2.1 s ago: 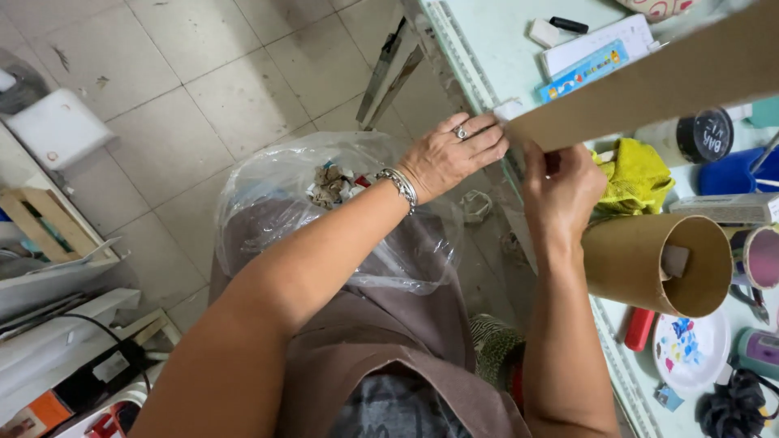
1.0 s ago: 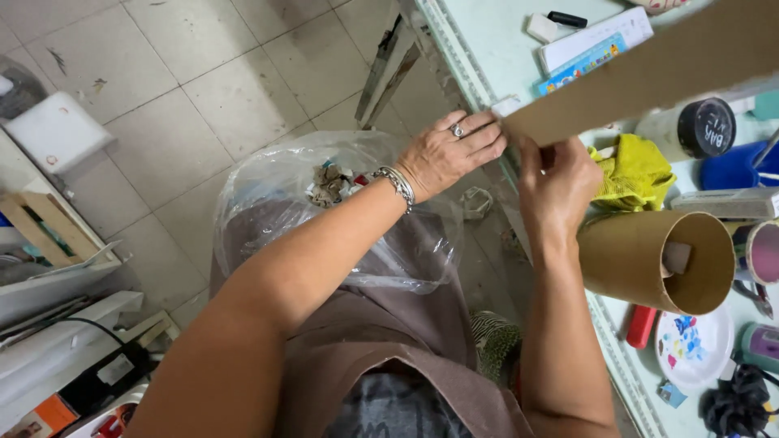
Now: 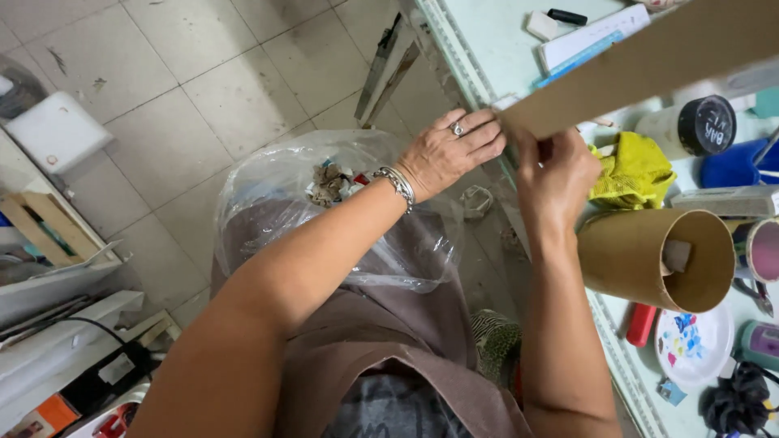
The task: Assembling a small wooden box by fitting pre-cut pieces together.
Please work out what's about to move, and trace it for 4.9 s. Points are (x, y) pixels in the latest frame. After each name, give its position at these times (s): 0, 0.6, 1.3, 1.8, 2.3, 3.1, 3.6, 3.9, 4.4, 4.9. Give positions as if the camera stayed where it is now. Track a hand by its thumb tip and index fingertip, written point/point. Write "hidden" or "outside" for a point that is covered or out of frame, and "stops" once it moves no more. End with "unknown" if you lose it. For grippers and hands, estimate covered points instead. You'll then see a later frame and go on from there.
long light wooden strip: (643, 63) (618, 37) (649, 70) (656, 74) (655, 75) (610, 34) (618, 38) (641, 55) stops
right hand: (525, 135)/(538, 145) (515, 116)/(530, 125) (524, 138)/(541, 150) (527, 141)/(542, 151) (528, 140)/(542, 151) (512, 113)/(528, 122) (516, 117)/(532, 124) (524, 129)/(537, 138) stops

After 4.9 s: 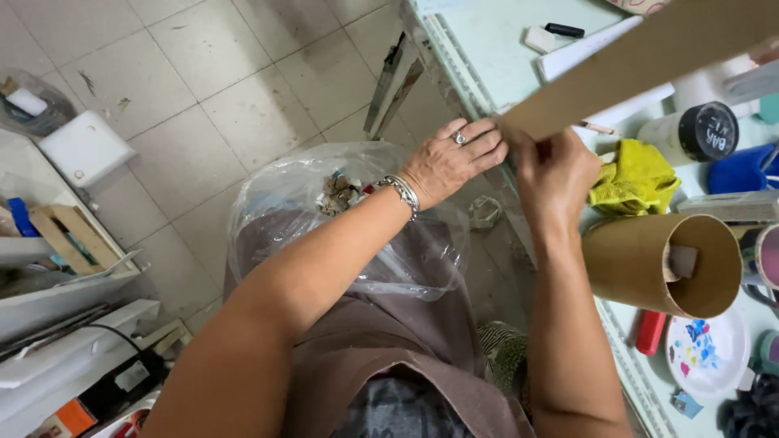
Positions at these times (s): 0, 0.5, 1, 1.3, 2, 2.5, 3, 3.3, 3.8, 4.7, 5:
long light wooden strip: (639, 61) (674, 107) (618, 155) (567, 159) (427, 167) (355, 225) (323, 277) (337, 281) (345, 281) stops
small folded sandpaper piece: hidden (509, 122) (514, 145) (514, 145) (514, 145) (509, 137) (362, 248) (322, 295) (321, 291) (312, 296) (310, 305)
left hand: (491, 154)/(507, 149) (488, 153)/(506, 147) (442, 176)/(455, 166) (458, 246)/(464, 227) (391, 263)/(392, 242) (328, 312)/(331, 288) (313, 331)/(314, 306) (330, 332)/(325, 303) (337, 337)/(333, 312) stops
right hand: (523, 138)/(537, 149) (547, 168)/(557, 181) (508, 230)/(503, 229) (455, 257)/(456, 259) (506, 197)/(514, 186) (503, 140)/(529, 130) (374, 246)/(364, 242) (343, 295)/(327, 291) (340, 301)/(331, 295) (339, 300)/(326, 295) (337, 304)/(324, 298)

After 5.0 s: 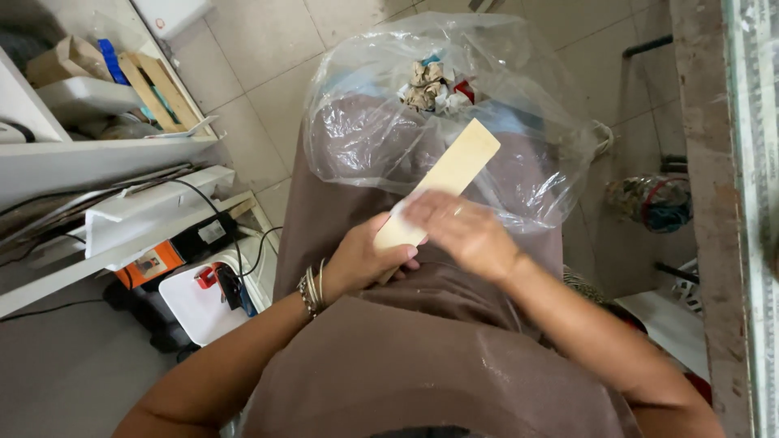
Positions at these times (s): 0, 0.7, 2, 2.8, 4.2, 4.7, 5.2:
long light wooden strip: (436, 191) (432, 190) (424, 195) (421, 199) (363, 144) stops
small folded sandpaper piece: (403, 213) (425, 195) (448, 181) (429, 186) (378, 110) (360, 128) hidden
left hand: (416, 251)/(412, 224) (416, 248)/(413, 225) (414, 245)/(408, 224) (412, 247)/(408, 222) (348, 160)/(347, 166) stops
right hand: (430, 217)/(413, 206) (438, 206)/(426, 202) (462, 199)/(443, 189) (456, 195)/(434, 188) (388, 128)/(374, 121) (371, 147)/(360, 137) (389, 136)/(379, 130)

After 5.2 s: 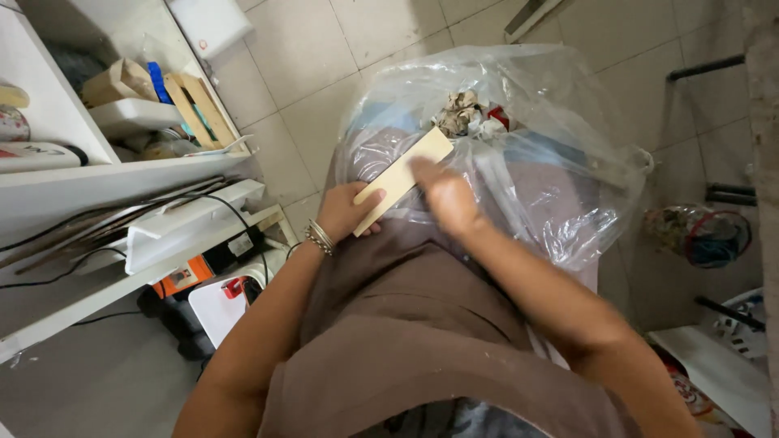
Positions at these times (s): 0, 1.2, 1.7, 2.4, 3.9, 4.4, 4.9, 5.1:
long light wooden strip: (400, 180) (393, 164) (396, 166) (397, 162) stops
small folded sandpaper piece: hidden (429, 117) (431, 121) (399, 158) hidden hidden (401, 163) (396, 166)
left hand: (383, 194)/(380, 201) (377, 175)/(375, 181) stops
right hand: (422, 174)/(412, 168) (428, 139)/(417, 128) (411, 166)/(398, 157) (413, 167)/(405, 159) (428, 159)/(418, 149) (422, 170)/(408, 160) (418, 172)/(405, 163) (438, 153)/(425, 145)

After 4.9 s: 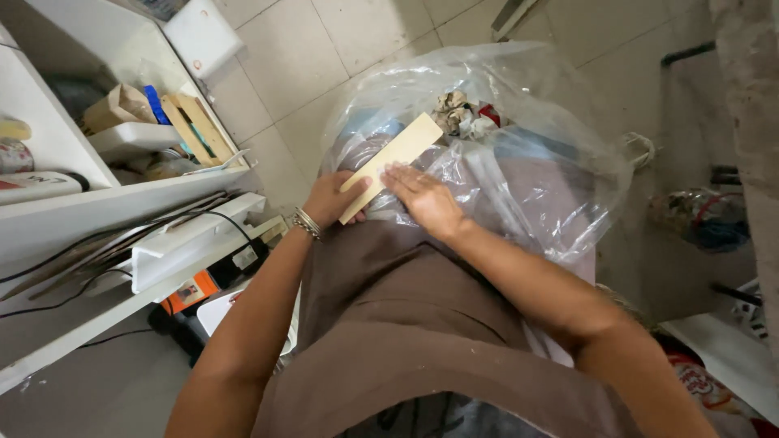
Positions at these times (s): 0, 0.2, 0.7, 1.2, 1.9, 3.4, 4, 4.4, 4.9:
long light wooden strip: (388, 168) (390, 169) (389, 171) (388, 167) (392, 182) (451, 174) (492, 171) (476, 190) (496, 217)
small folded sandpaper piece: (389, 170) (385, 173) (373, 181) (361, 188) (427, 140) (502, 163) (521, 201) (511, 209) (612, 136)
left hand: (369, 182)/(368, 186) (367, 182)/(367, 185) (365, 177)/(368, 189) (361, 175)/(367, 188) (371, 200)/(366, 194) (445, 240)/(425, 214) (478, 240)/(451, 219) (472, 254)/(446, 233) (474, 283)/(454, 264)
right hand: (407, 178)/(394, 170) (425, 158)/(413, 150) (421, 156)/(412, 147) (378, 193)/(370, 185) (418, 171)/(407, 157) (522, 166)/(525, 166) (516, 210)/(527, 203) (517, 219)/(516, 214) (583, 181)/(582, 175)

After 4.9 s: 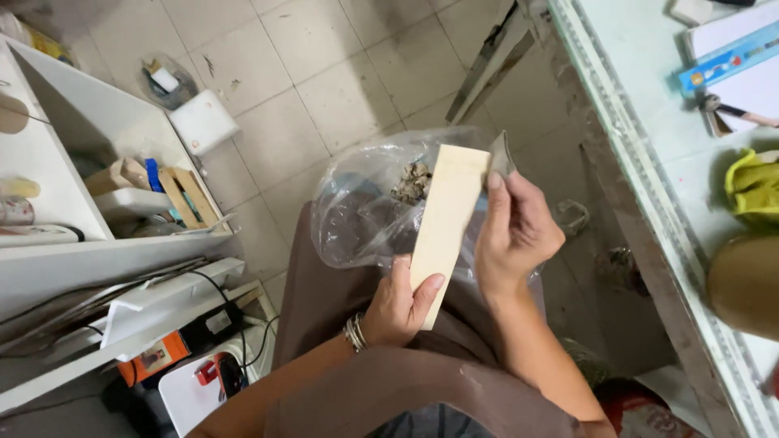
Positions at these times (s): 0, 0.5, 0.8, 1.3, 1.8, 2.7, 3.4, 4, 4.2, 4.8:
long light wooden strip: (446, 231) (437, 229) (442, 226) (440, 232) (447, 256) (446, 258) (452, 251) (409, 271) (399, 282) (407, 284)
small folded sandpaper piece: (500, 158) (473, 241) (506, 226) (520, 232) (511, 227) (517, 235) (550, 226) (452, 206) (409, 256) (426, 254)
left hand: (433, 283)/(417, 272) (425, 283)/(410, 268) (424, 277)/(412, 265) (423, 283)/(411, 274) (424, 296)/(412, 289) (422, 298)/(406, 291) (426, 297)/(406, 291) (387, 283)/(393, 285) (382, 286)/(385, 297) (384, 302)/(386, 310)
right hand: (489, 188)/(488, 184) (479, 263)/(477, 249) (514, 243)/(523, 230) (525, 221)/(536, 226) (519, 211)/(514, 196) (527, 216)/(523, 208) (562, 210)/(567, 189) (453, 219)/(445, 217) (426, 274)/(412, 268) (450, 285)/(428, 264)

